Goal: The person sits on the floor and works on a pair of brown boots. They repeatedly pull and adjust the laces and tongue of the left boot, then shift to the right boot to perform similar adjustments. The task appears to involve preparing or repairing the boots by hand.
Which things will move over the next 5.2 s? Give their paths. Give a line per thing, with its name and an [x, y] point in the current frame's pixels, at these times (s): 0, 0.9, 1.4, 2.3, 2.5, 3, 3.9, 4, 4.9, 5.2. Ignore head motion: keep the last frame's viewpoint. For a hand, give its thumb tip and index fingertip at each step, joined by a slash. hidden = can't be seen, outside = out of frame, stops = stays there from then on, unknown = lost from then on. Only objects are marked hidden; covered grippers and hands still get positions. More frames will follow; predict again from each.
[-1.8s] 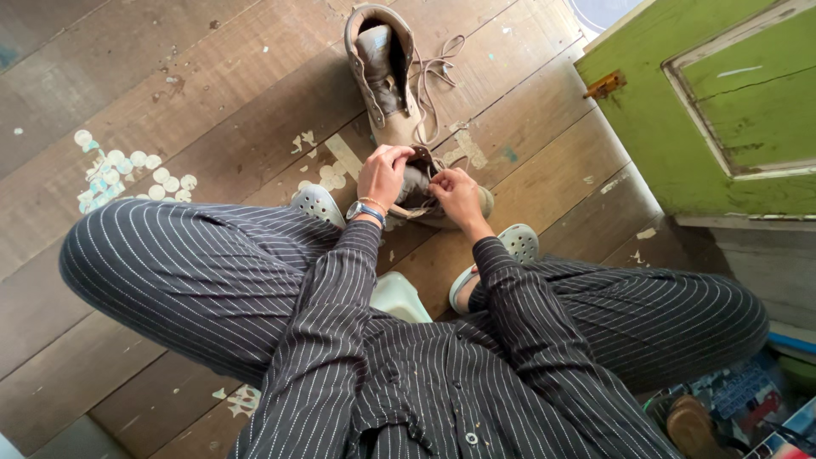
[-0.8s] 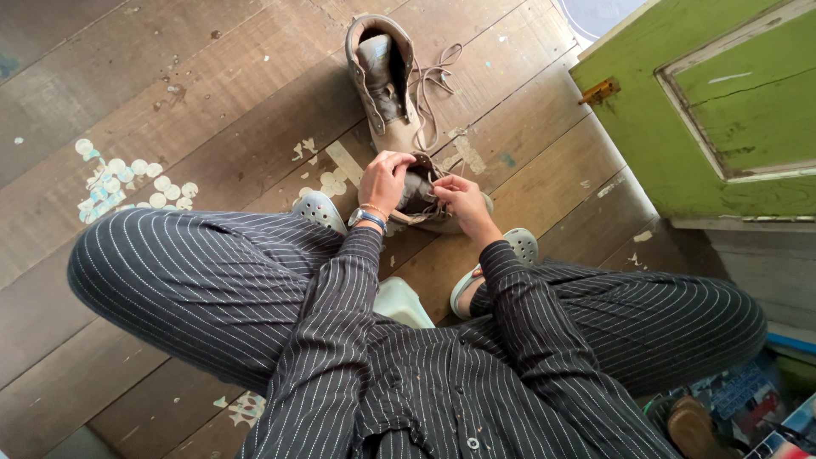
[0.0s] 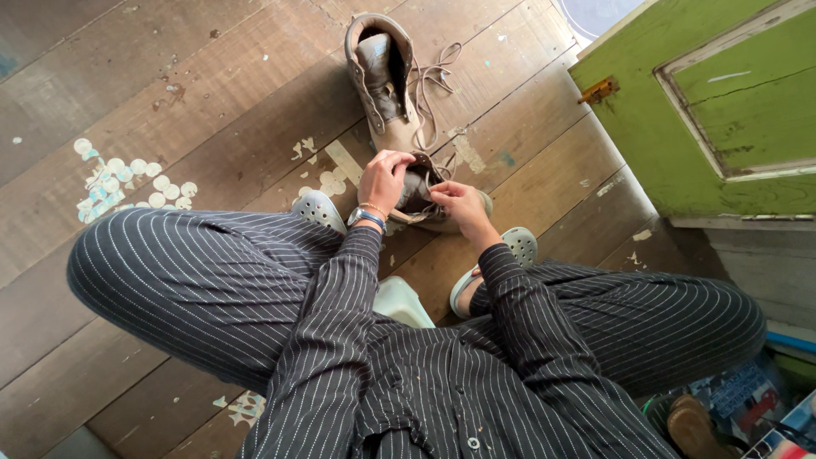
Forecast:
right hand: [434, 194]/[431, 190] [448, 193]/[442, 194] [434, 189]/[432, 194] [439, 199]/[436, 199] [439, 188]/[432, 189] [442, 196]/[442, 200] [428, 201]/[433, 199] [430, 200]/[433, 197] [447, 177]/[451, 175] [440, 184]/[447, 166]

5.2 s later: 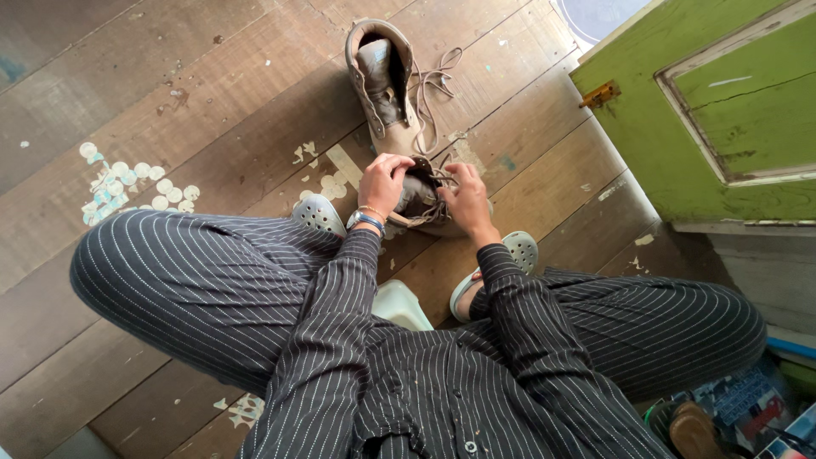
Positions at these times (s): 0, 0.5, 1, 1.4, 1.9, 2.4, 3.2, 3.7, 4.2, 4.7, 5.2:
right hand: [440, 186]/[448, 169] [437, 190]/[440, 188] [431, 193]/[434, 190] [438, 192]/[435, 186] [442, 191]/[444, 188] [448, 191]/[450, 186] [435, 189]/[445, 187] [451, 182]/[450, 180] [467, 180]/[463, 160] [435, 214]/[429, 205] [430, 205]/[432, 201]

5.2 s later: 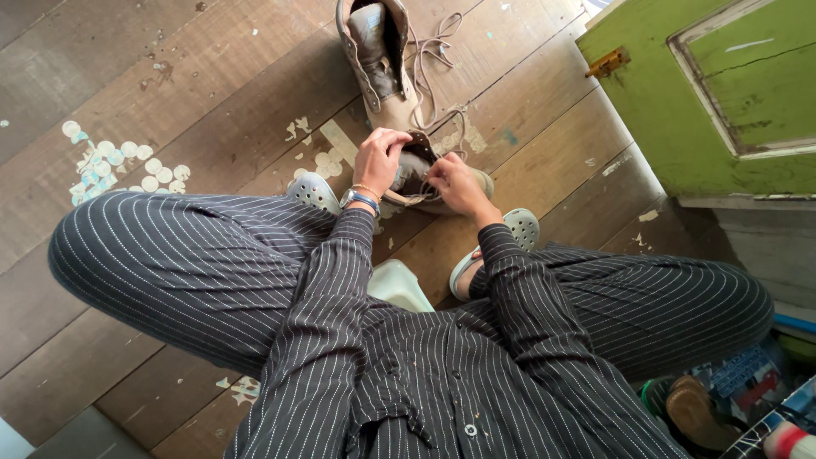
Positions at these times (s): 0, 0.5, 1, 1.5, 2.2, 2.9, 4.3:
right hand: [431, 181]/[433, 177] [442, 163]/[436, 159] [428, 177]/[430, 175] [441, 158]/[436, 165] [451, 154]/[452, 145] [431, 185]/[429, 180] [425, 188]/[417, 182]

